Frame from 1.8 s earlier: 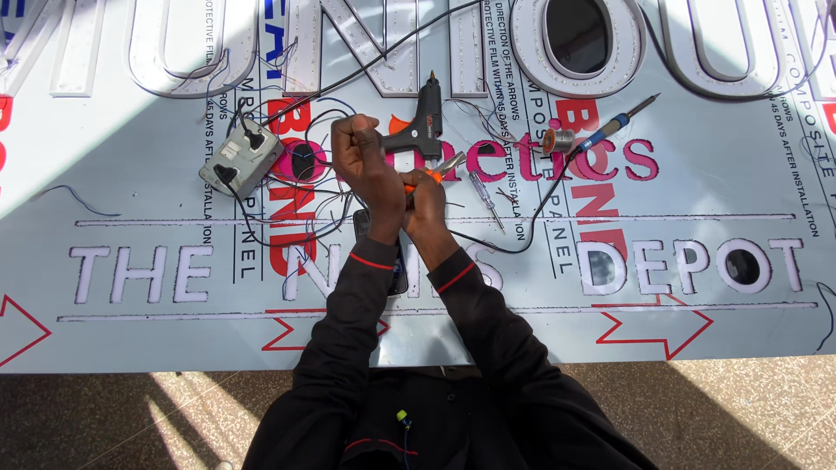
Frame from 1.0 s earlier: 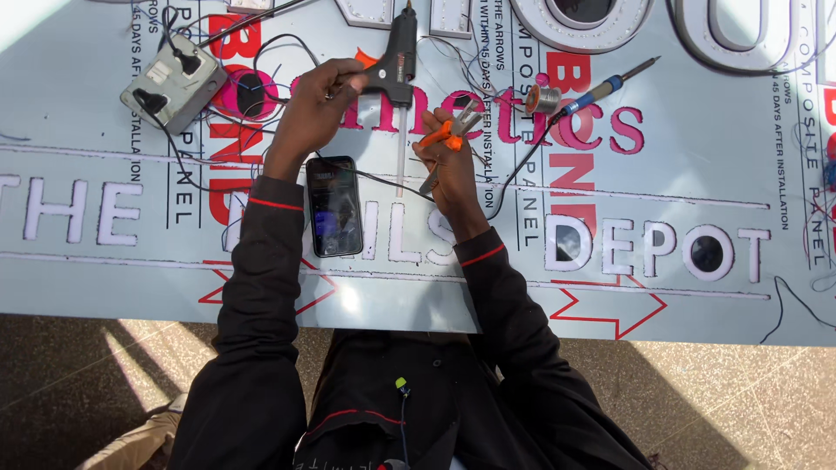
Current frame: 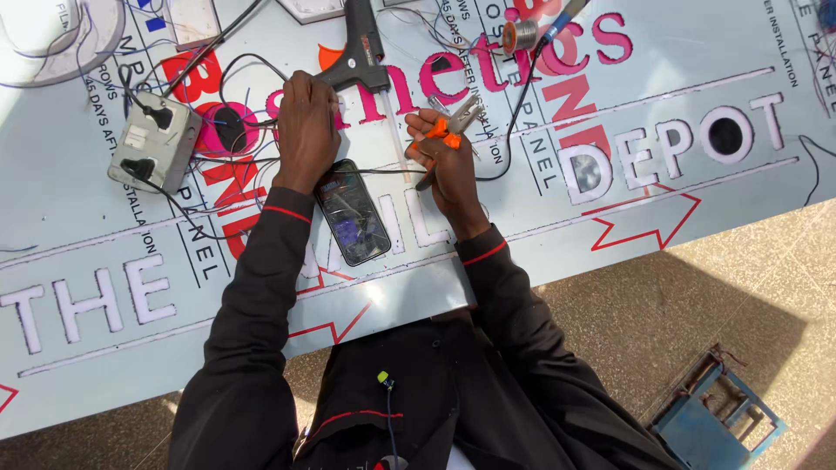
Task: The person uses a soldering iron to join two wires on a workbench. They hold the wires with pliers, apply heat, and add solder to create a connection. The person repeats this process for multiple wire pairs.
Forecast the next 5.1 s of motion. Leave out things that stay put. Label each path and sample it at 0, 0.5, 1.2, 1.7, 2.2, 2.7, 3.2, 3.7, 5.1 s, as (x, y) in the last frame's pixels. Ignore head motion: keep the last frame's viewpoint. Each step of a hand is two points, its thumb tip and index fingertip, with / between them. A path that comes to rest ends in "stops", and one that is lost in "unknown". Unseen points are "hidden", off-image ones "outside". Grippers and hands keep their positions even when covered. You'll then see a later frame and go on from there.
orange-handled pliers: (448, 131) (359, 124) (369, 128) (355, 136) (382, 126) (359, 101) (363, 118) (370, 122) (441, 133)
short thin wire piece: hidden (330, 129) (330, 140) (315, 119) (246, 95) (322, 119) (329, 129) (324, 147) (416, 11)
left hand: (318, 111)/(329, 103) (326, 132)/(335, 127) (335, 139)/(320, 152) (270, 112)/(301, 118) (237, 93)/(256, 91) (313, 115)/(327, 131) (317, 131)/(324, 150) (312, 142)/(314, 121) outside/(421, 10)
right hand: (420, 139)/(418, 113) (332, 118)/(341, 102) (346, 111)/(363, 112) (331, 135)/(340, 146) (355, 123)/(359, 113) (340, 137)/(331, 99) (347, 139)/(341, 120) (346, 143)/(353, 132) (414, 139)/(430, 127)

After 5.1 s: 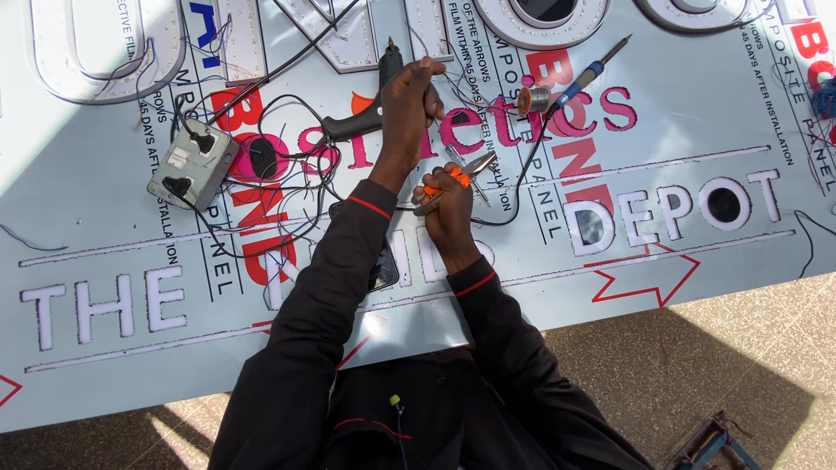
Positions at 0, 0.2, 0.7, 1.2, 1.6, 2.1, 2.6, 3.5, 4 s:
orange-handled pliers: (455, 178) (466, 171) (441, 164) (413, 171) (405, 178) (367, 173) (373, 179) (376, 169) (407, 166)
short thin wire piece: hidden hidden hidden (309, 193) (305, 177) (340, 185) (345, 195) (343, 144) (300, 133)
left hand: (426, 61)/(446, 72) (449, 63)/(416, 43) (302, 166)/(307, 159) (316, 192)/(321, 194) (307, 176)/(315, 174) (340, 183)/(353, 177) (349, 191)/(356, 190) (316, 135)/(336, 143) (294, 132)/(314, 132)
right hand: (429, 180)/(445, 171) (437, 171)/(449, 165) (414, 176)/(420, 147) (387, 188)/(391, 162) (379, 194)/(381, 169) (342, 166)/(351, 144) (367, 156)/(363, 156) (349, 180)/(354, 179) (378, 163)/(386, 158)

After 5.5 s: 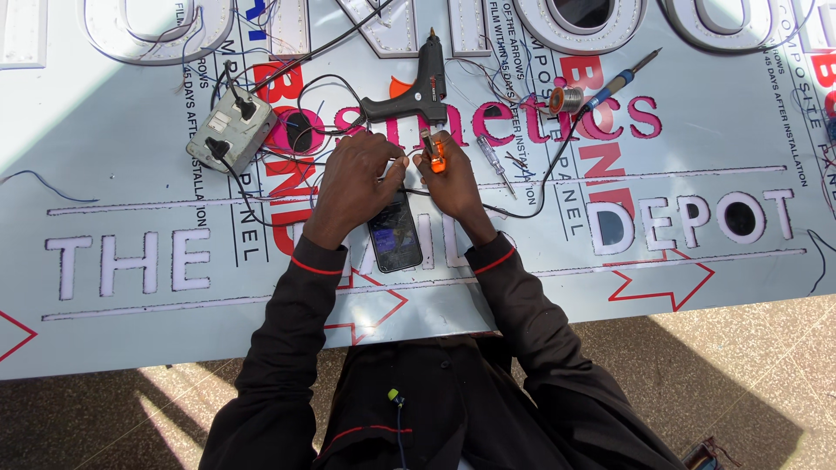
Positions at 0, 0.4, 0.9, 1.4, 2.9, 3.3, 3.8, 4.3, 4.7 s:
orange-handled pliers: (432, 153) (426, 162) (413, 156) (413, 144) (476, 157) (498, 165) (502, 163) (442, 164) (405, 186)
short thin wire piece: (408, 158) (377, 173) (398, 135) (393, 114) (387, 83) (486, 105) (516, 106) hidden hidden
left hand: (404, 160)/(400, 163) (399, 170)/(409, 152) (394, 125)/(414, 137) (387, 106)/(403, 114) (393, 97)/(406, 112) (480, 91)/(489, 106) (514, 105)/(516, 97) (436, 143)/(452, 127) (375, 159)/(392, 151)
right hand: (419, 156)/(423, 151) (400, 180)/(408, 175) (388, 181)/(380, 160) (380, 152)/(389, 142) (453, 164)/(451, 141) (483, 157)/(469, 155) (482, 157)/(472, 154) (421, 183)/(418, 179) (404, 199)/(402, 192)

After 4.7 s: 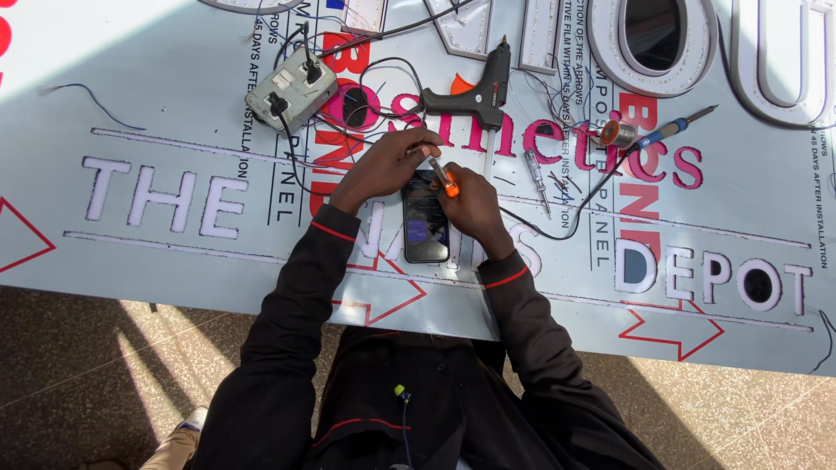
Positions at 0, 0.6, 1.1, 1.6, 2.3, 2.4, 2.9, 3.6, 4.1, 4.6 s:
orange-handled pliers: (445, 180) (444, 165) (445, 155) (442, 156) (459, 127) (459, 131) (462, 140) (469, 132) (475, 161) (492, 152)
thin blue wire piece: hidden hidden (372, 154) (362, 139) (438, 130) (437, 131) (435, 143) (450, 84) (376, 67) (464, 106)
left hand: (425, 147)/(444, 143) (349, 167)/(364, 165) (371, 170)/(369, 156) (358, 144)/(363, 139) (437, 127)/(445, 126) (440, 131)/(448, 130) (441, 141)/(450, 138) (455, 95)/(462, 89) (384, 64)/(397, 65) (459, 97)/(468, 108)
right hand: (442, 193)/(441, 186) (436, 175)/(422, 164) (435, 165)/(424, 157) (432, 162)/(420, 152) (453, 115)/(452, 96) (453, 116)/(454, 100) (457, 125)/(462, 114) (438, 135)/(448, 111) (450, 148)/(455, 152) (459, 157)/(470, 137)

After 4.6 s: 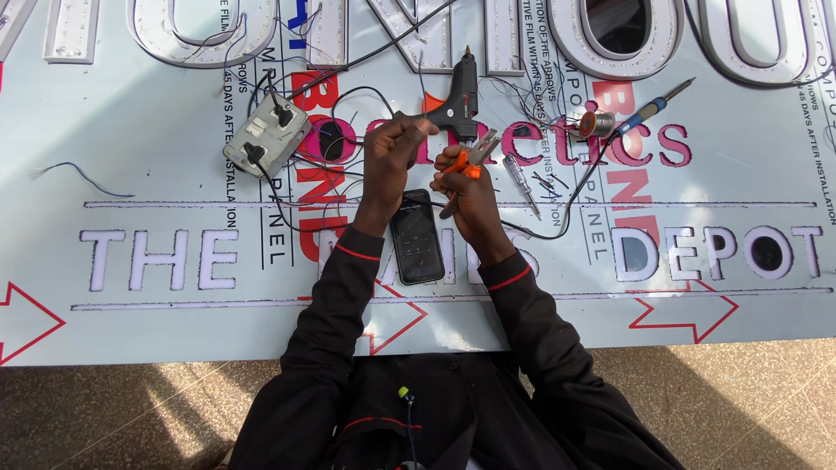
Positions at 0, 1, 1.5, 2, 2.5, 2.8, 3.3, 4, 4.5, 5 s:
orange-handled pliers: (470, 164) (470, 150) (460, 151) (458, 154) (447, 149) (435, 146) (430, 145) (454, 157) (514, 163) (500, 149)
thin blue wire piece: (431, 128) (446, 163) (447, 173) (442, 180) (418, 95) (415, 78) (403, 78) (386, 88) (401, 90) (403, 97)
left hand: (424, 121)/(435, 129) (446, 167)/(435, 177) (442, 161)/(451, 156) (447, 155)/(461, 155) (432, 135)/(445, 140) (419, 113)/(427, 120) (405, 111)/(415, 109) (389, 114)/(405, 115) (400, 119)/(415, 122) (401, 125)/(414, 129)
right hand: (438, 174)/(446, 153) (443, 155)/(449, 148) (430, 163)/(436, 155) (427, 175)/(422, 158) (411, 173)/(426, 170) (405, 152)/(408, 158) (399, 154)/(408, 144) (424, 163)/(443, 151) (492, 152)/(495, 145) (473, 140)/(465, 138)

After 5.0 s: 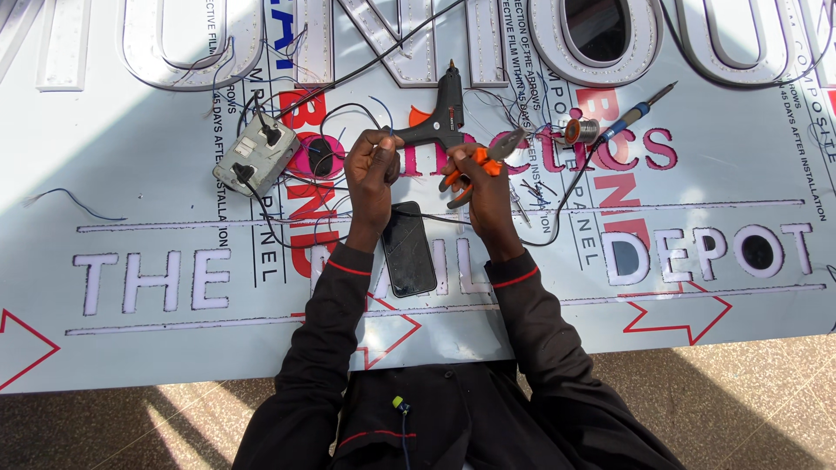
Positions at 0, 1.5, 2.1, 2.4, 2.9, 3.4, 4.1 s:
orange-handled pliers: (486, 159) (484, 176) (553, 159) (519, 168) (465, 172) (467, 175) (429, 176)
thin blue wire piece: (387, 112) (445, 118) hidden hidden hidden hidden hidden
short thin wire piece: hidden hidden (401, 150) (341, 138) (351, 191) (346, 178) (409, 180)
left hand: (386, 140)/(399, 143) (447, 121)/(435, 123) (404, 140)/(410, 135) (338, 142)/(341, 137) (351, 192)/(352, 185) (346, 176)/(351, 175) (403, 176)/(411, 173)
right hand: (459, 152)/(451, 150) (451, 178)/(451, 185) (546, 139)/(532, 140) (496, 161)/(495, 150) (448, 188)/(443, 159) (449, 187)/(443, 164) (418, 167)/(415, 151)

